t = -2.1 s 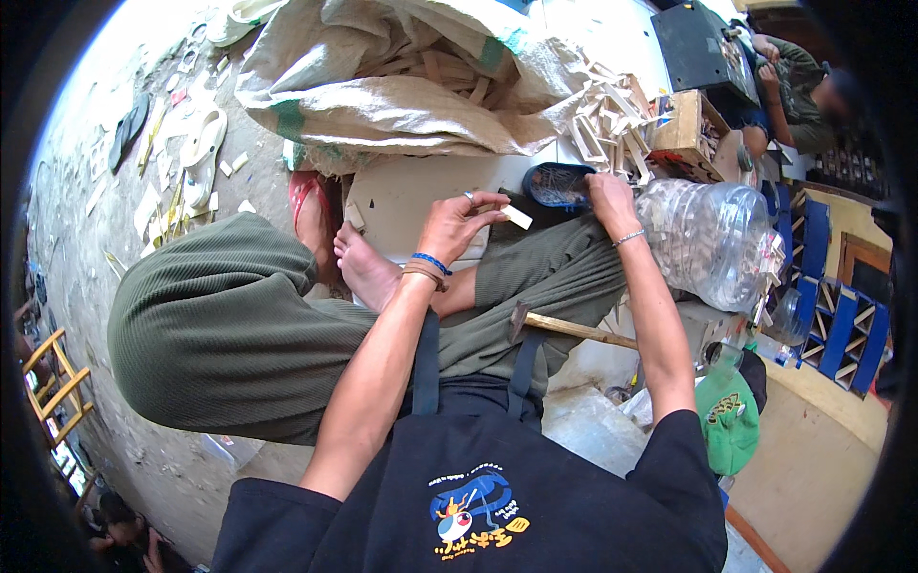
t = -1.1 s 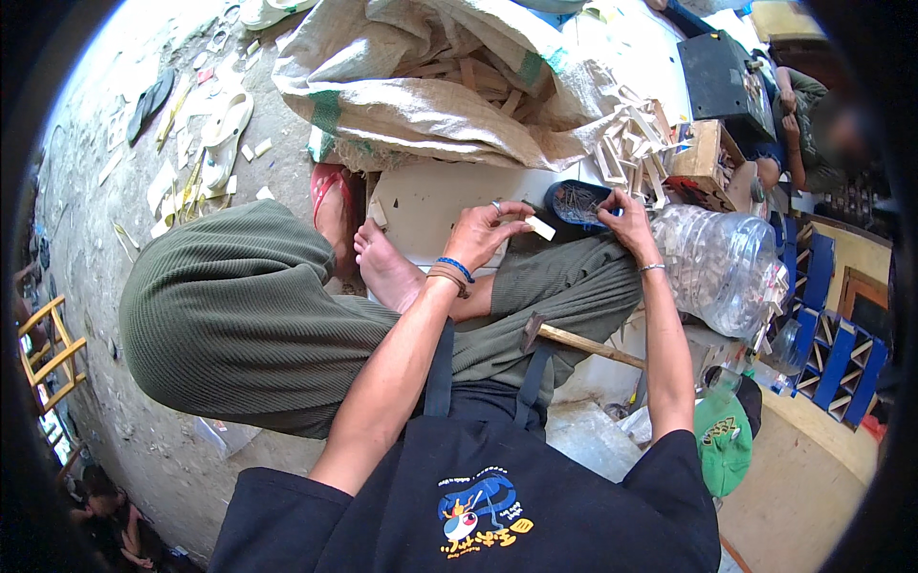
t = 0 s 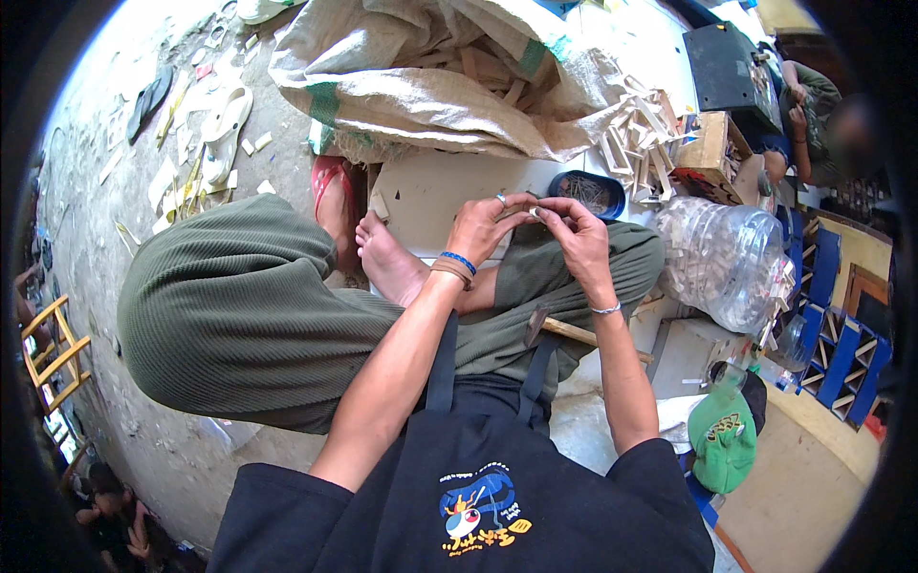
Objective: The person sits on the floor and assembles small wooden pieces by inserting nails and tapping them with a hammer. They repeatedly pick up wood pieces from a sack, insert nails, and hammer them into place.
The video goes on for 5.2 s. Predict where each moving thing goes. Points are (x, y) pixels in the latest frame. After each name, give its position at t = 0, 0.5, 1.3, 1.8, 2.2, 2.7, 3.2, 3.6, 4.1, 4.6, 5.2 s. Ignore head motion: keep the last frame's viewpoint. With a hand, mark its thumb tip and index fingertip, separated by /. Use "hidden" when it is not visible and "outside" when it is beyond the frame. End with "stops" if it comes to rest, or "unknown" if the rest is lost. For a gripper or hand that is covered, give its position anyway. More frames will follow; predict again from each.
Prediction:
right hand: (546, 213)/(541, 205) (545, 213)/(546, 203) (547, 217)/(546, 207) (548, 217)/(546, 206) (549, 217)/(547, 206) (547, 218)/(544, 205) (545, 217)/(541, 203) (553, 213)/(553, 194) (534, 207)/(532, 205) (534, 207)/(534, 201) (583, 292)/(602, 278)

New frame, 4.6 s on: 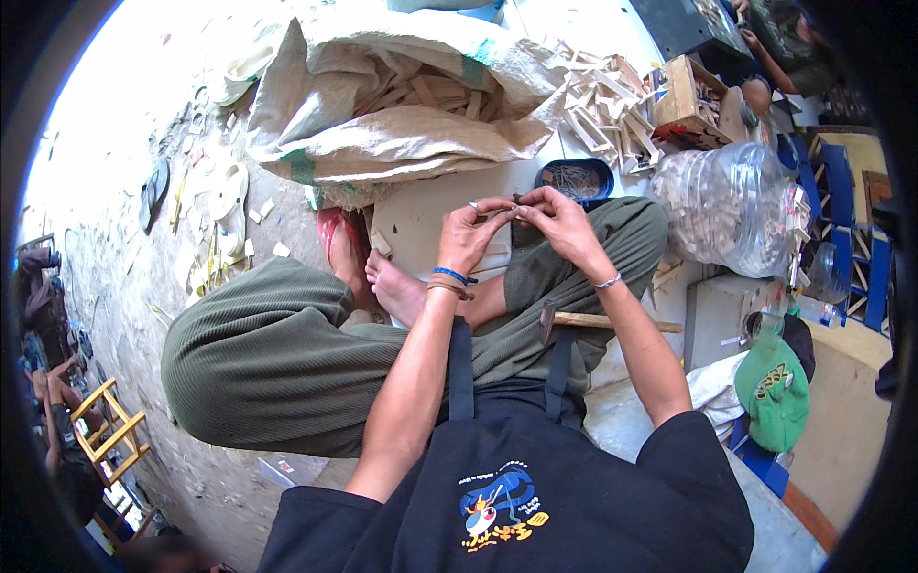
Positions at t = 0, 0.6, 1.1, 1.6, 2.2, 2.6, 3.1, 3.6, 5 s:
wooden-handled hammer: (597, 321) (597, 321) (599, 288) (566, 253) (568, 247) (567, 252) (570, 248) (569, 243) (562, 245)
left hand: (510, 215)/(510, 204) (506, 217)/(508, 208) (508, 216)/(509, 208) (509, 216)/(509, 208) (509, 215)/(509, 208) (508, 216)/(510, 207) (507, 215)/(509, 206) (512, 219)/(509, 205) (510, 211)/(497, 187)
right hand: (523, 208)/(523, 202) (591, 278)/(609, 260) (613, 308)/(620, 294) (586, 287)/(580, 250) (585, 285)/(583, 248) (586, 285)/(582, 248) (584, 288)/(581, 251) (581, 279)/(582, 241) (580, 280)/(577, 241)

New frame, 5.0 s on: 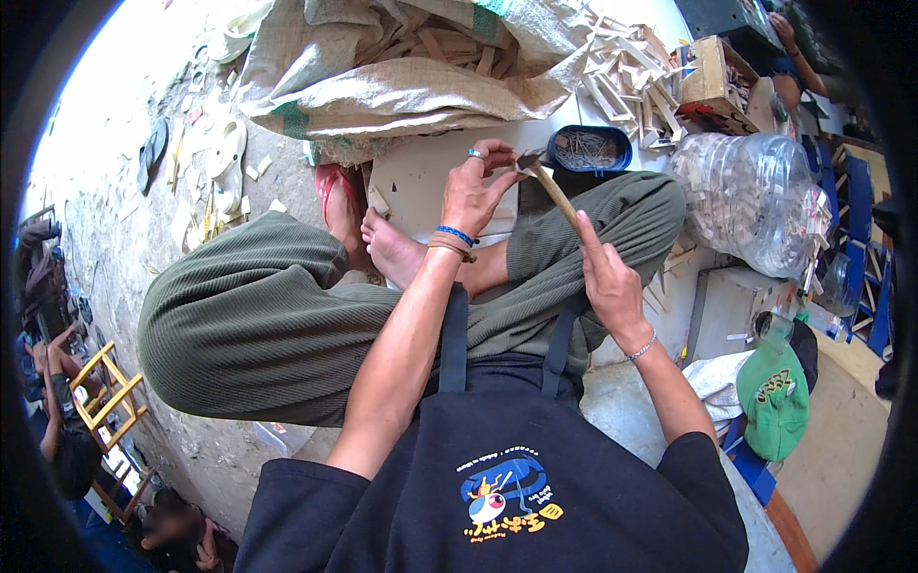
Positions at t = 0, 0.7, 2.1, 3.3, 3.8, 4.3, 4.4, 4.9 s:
wooden-handled hammer: (572, 215) (580, 201) (574, 197) (642, 133) (647, 140) (659, 152) (662, 152) (666, 149)
small wooden strip assembly: (534, 170) (533, 169) (535, 170) (535, 174) (589, 174) (586, 212) (585, 213) (591, 218)
left hand: (519, 174)/(507, 148) (519, 173)/(505, 147) (517, 173)/(507, 150) (516, 143)/(523, 126) (547, 175)/(556, 142) (565, 233)/(577, 174) (569, 234)/(584, 177) (579, 243)/(594, 188)
right hand: (589, 254)/(589, 212) (587, 249)/(593, 207) (593, 245)/(591, 199) (626, 187)/(628, 152) (623, 194)/(602, 185) (623, 215)/(602, 209) (622, 218)/(603, 211) (623, 222)/(611, 218)

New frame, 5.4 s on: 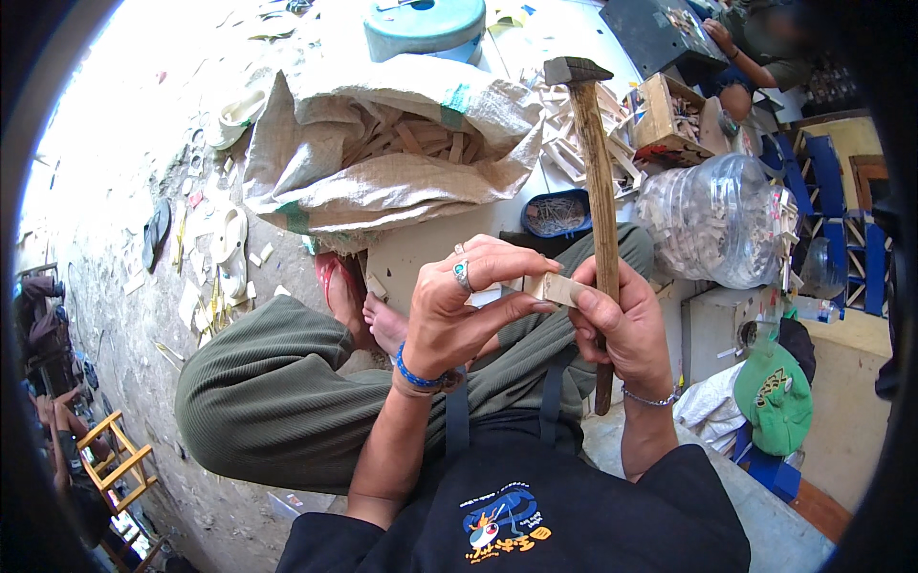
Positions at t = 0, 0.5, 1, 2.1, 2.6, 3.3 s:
left hand: (542, 306)/(548, 268) (547, 303)/(549, 264) (559, 313)/(557, 273) (565, 325)/(561, 283) (565, 314)/(562, 267) (550, 298)/(554, 254)

